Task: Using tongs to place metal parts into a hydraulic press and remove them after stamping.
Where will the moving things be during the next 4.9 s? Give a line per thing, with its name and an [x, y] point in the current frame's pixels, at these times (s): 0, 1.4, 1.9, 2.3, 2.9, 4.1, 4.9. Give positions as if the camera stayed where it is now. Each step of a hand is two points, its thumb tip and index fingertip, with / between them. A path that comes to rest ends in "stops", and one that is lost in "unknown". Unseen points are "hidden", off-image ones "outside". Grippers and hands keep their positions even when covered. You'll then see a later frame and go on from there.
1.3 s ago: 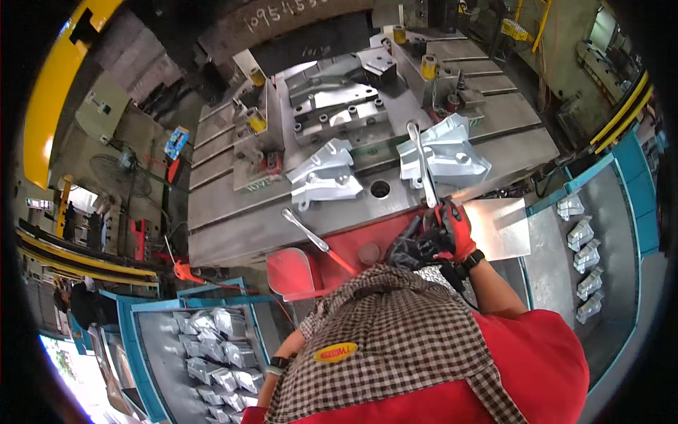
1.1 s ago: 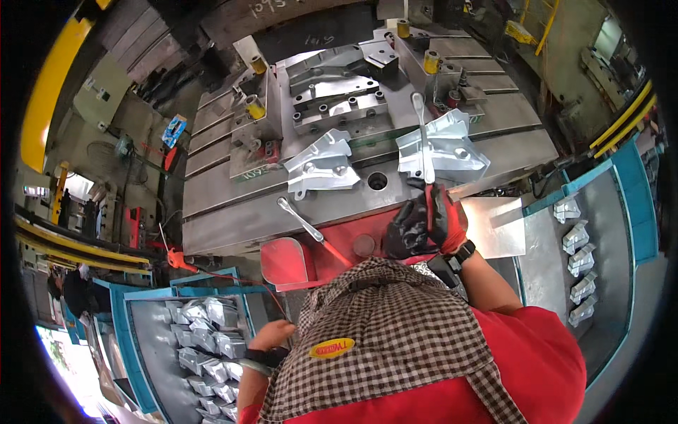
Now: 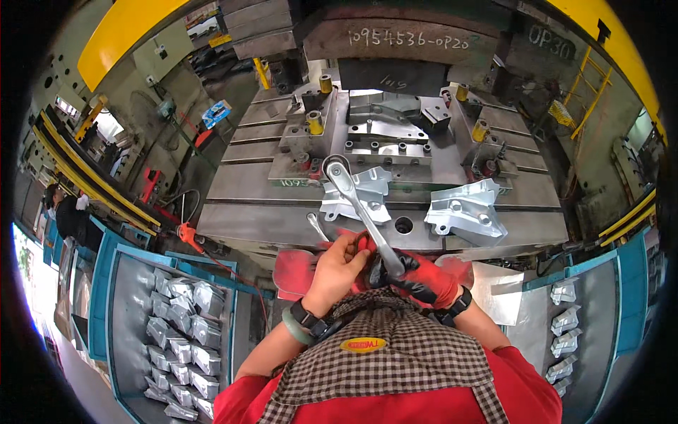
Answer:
long silver tongs: [366, 217] [290, 325] [280, 331] [460, 229] [468, 255] [397, 144] [407, 299]
silver tongs with red handle: [319, 229] [319, 229] [319, 229] [334, 248] [307, 229] [266, 248] [314, 306]
stamped metal bracket: [466, 212] [466, 212] [466, 212] [466, 212] [472, 211] [383, 112] [387, 115]
left hand: [364, 253]/[363, 241] [364, 207]/[381, 199] [339, 215]/[356, 206] [347, 272]/[346, 275] [308, 247]/[328, 247] [284, 277]/[293, 270] [296, 330]/[298, 316]
right hand: [395, 276]/[378, 257] [359, 314]/[361, 295] [356, 330]/[340, 311] [456, 275]/[445, 278] [466, 284]/[450, 281] [401, 163]/[393, 167] [433, 308]/[434, 303]

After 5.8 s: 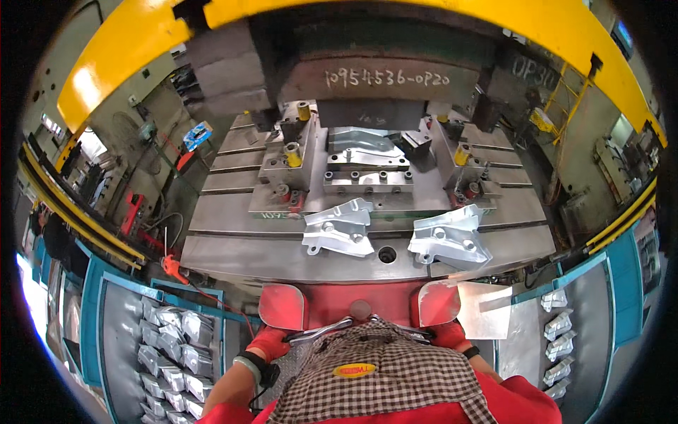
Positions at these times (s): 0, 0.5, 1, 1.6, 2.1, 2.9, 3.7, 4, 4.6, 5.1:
long silver tongs: [405, 330] [405, 330] [429, 278] [435, 280] [437, 281] [442, 278] [442, 247] [398, 191] [386, 171] [398, 288]
silver tongs with red handle: [317, 333] [319, 332] [329, 232] [361, 168] [364, 166] [318, 273] [293, 273] [296, 274] [294, 272] [313, 321]
stamped metal bracket: [363, 145] [363, 145] [363, 145] [369, 141] [378, 144] [350, 227] stops
stamped metal bracket: [449, 236] [449, 236] [449, 236] [449, 236] [449, 236] [456, 236] [431, 195] [387, 147] [369, 143] [367, 141]
left hand: [287, 347]/[289, 333] [290, 345]/[297, 327] [319, 270]/[319, 259] [360, 190]/[359, 195] [358, 200]/[361, 204] [305, 306]/[301, 294] [293, 307]/[287, 293] [292, 307]/[287, 294] [295, 306]/[290, 292] [294, 345]/[293, 330]
right hand: [425, 335]/[425, 327] [428, 336]/[426, 326] [432, 310]/[429, 302] [433, 311]/[433, 306] [433, 311]/[431, 303] [442, 311]/[429, 314] [443, 288]/[436, 290] [405, 224]/[401, 231] [391, 197]/[392, 203] [415, 309]/[417, 310]

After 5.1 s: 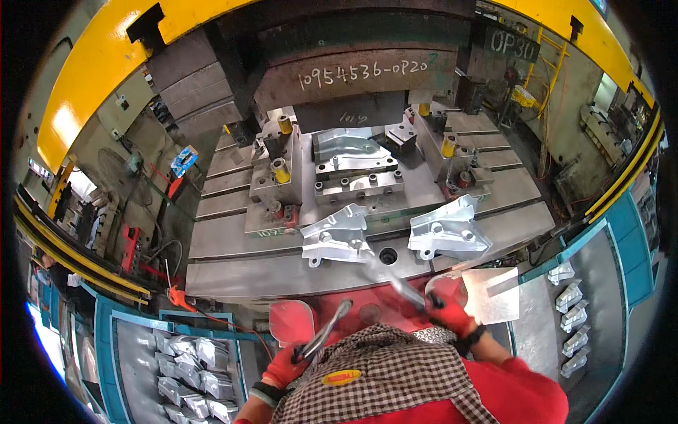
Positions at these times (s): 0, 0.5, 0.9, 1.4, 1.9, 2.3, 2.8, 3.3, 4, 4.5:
long silver tongs: [403, 287] [407, 323] [407, 325] [409, 325] [430, 279] [434, 266] [440, 267] [438, 265] [455, 273] [410, 211]
silver tongs with red handle: [324, 332] [336, 334] [336, 337] [337, 334] [326, 249] [348, 171] [347, 170] [327, 278] [315, 278] [310, 281]
stamped metal bracket: [353, 146] [353, 146] [353, 146] [353, 146] [353, 146] [349, 146] [352, 146] [340, 234] stops
stamped metal bracket: [449, 229] [449, 229] [449, 229] [449, 229] [449, 229] [449, 229] [449, 229] [449, 229] [454, 231] [392, 166]
left hand: [309, 358]/[306, 344] [311, 355]/[309, 341] [310, 355]/[304, 340] [311, 353]/[309, 341] [317, 293]/[314, 287] [345, 197]/[344, 201] [342, 204]/[346, 213] [315, 326]/[317, 314] [312, 327]/[300, 313] [308, 322]/[302, 318]
right hand: [423, 305]/[425, 306] [438, 330]/[438, 314] [437, 326]/[439, 314] [437, 327]/[439, 312] [446, 307]/[446, 301] [444, 303]/[449, 291] [450, 301]/[451, 294] [449, 299]/[445, 293] [462, 309]/[448, 312] [421, 251]/[415, 255]

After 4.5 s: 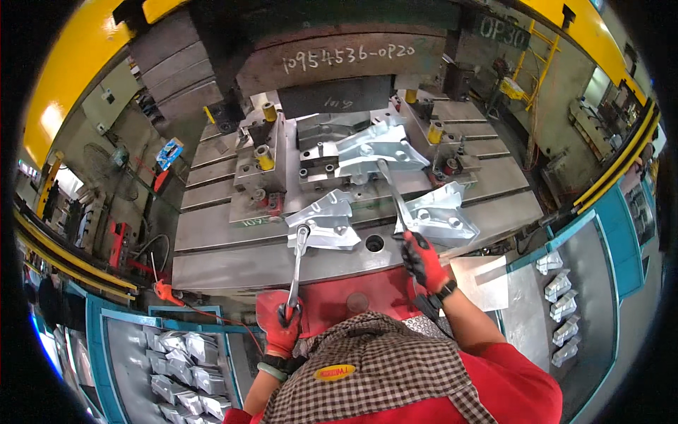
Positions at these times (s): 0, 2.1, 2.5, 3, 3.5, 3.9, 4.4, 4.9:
long silver tongs: [397, 198] [394, 312] [393, 313] [401, 295] [422, 252] [421, 253] [420, 253] [437, 258]
silver tongs with red handle: [297, 270] [331, 323] [331, 324] [312, 307] [323, 158] [326, 153] [306, 264] [309, 269]
stamped metal bracket: [379, 152] [337, 138] [337, 138] [337, 138] [331, 133] [336, 131] [324, 220] [322, 223]
left hand: [296, 312]/[289, 308] [301, 343]/[297, 329] [301, 339]/[297, 328] [291, 336]/[292, 334] [315, 192]/[312, 190] [321, 189]/[319, 189] [295, 309]/[292, 301] [300, 311]/[296, 302]
right hand: [409, 239]/[403, 243] [426, 322]/[427, 312] [426, 316]/[426, 307] [433, 313]/[433, 306] [431, 286]/[426, 290] [429, 290]/[428, 291] [430, 290]/[428, 293] [446, 293]/[434, 301]

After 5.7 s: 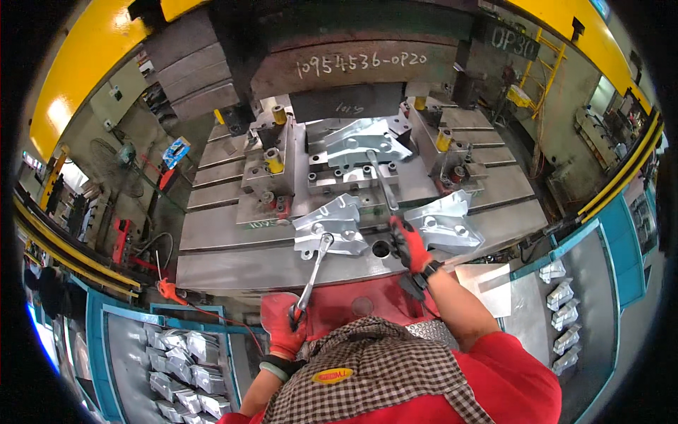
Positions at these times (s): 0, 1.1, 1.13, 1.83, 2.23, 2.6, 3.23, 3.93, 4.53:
long silver tongs: [383, 184] [393, 291] [390, 298] [399, 319] [397, 318] [398, 318] [424, 263] stops
silver tongs with red handle: [314, 276] [342, 329] [341, 330] [337, 324] [338, 323] [337, 323] [325, 198] [337, 165] [332, 194]
stamped metal bracket: [364, 144] [347, 139] [347, 139] [347, 139] [347, 139] [347, 139] [347, 139] [348, 135] [357, 154]
left hand: [299, 314]/[295, 305] [313, 353]/[312, 338] [314, 357]/[313, 342] [308, 349]/[301, 332] [310, 344]/[299, 330] [309, 345]/[301, 332] [311, 244]/[303, 241] [331, 197]/[323, 195] [320, 235]/[314, 231]
right hand: [396, 220]/[394, 229] [416, 305]/[417, 308] [420, 320]/[422, 323] [430, 321]/[432, 309] [430, 324]/[432, 311] [430, 322]/[432, 309] [439, 294]/[439, 294] stops

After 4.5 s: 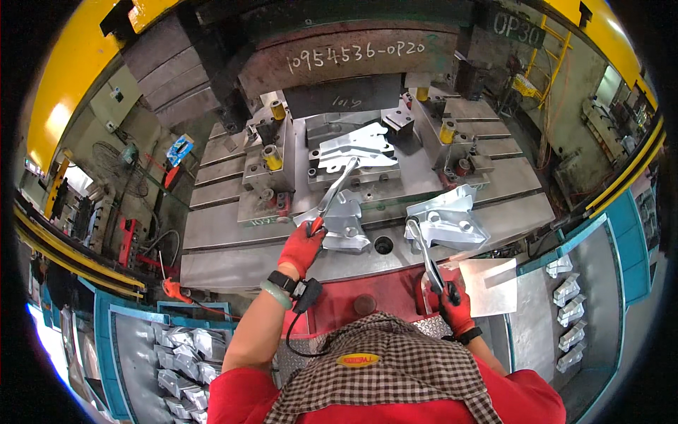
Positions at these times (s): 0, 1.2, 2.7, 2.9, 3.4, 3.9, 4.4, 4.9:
long silver tongs: [428, 260] [380, 256] [389, 191] [366, 165] [361, 165] [397, 313] stops
silver tongs with red handle: [334, 190] [319, 267] [312, 279] [314, 280] [316, 279] [335, 321] [339, 318] [341, 320]
stamped metal bracket: [357, 149] [336, 220] stops
stamped metal bracket: [447, 219] [447, 219] [369, 147] [345, 129] [343, 132] [347, 139] stops
left hand: [322, 231]/[316, 227] [303, 312]/[296, 301] [305, 321]/[298, 312] [302, 321]/[296, 312] [307, 321]/[300, 311] [311, 348]/[310, 335] [312, 339]/[303, 325] [314, 340]/[305, 323]
right hand: [441, 292]/[443, 288] [406, 288]/[397, 291] [404, 228]/[399, 235] [379, 195]/[373, 200] [374, 187]/[378, 191] [429, 328]/[431, 325] [436, 324]/[437, 314] [432, 297]/[434, 286]

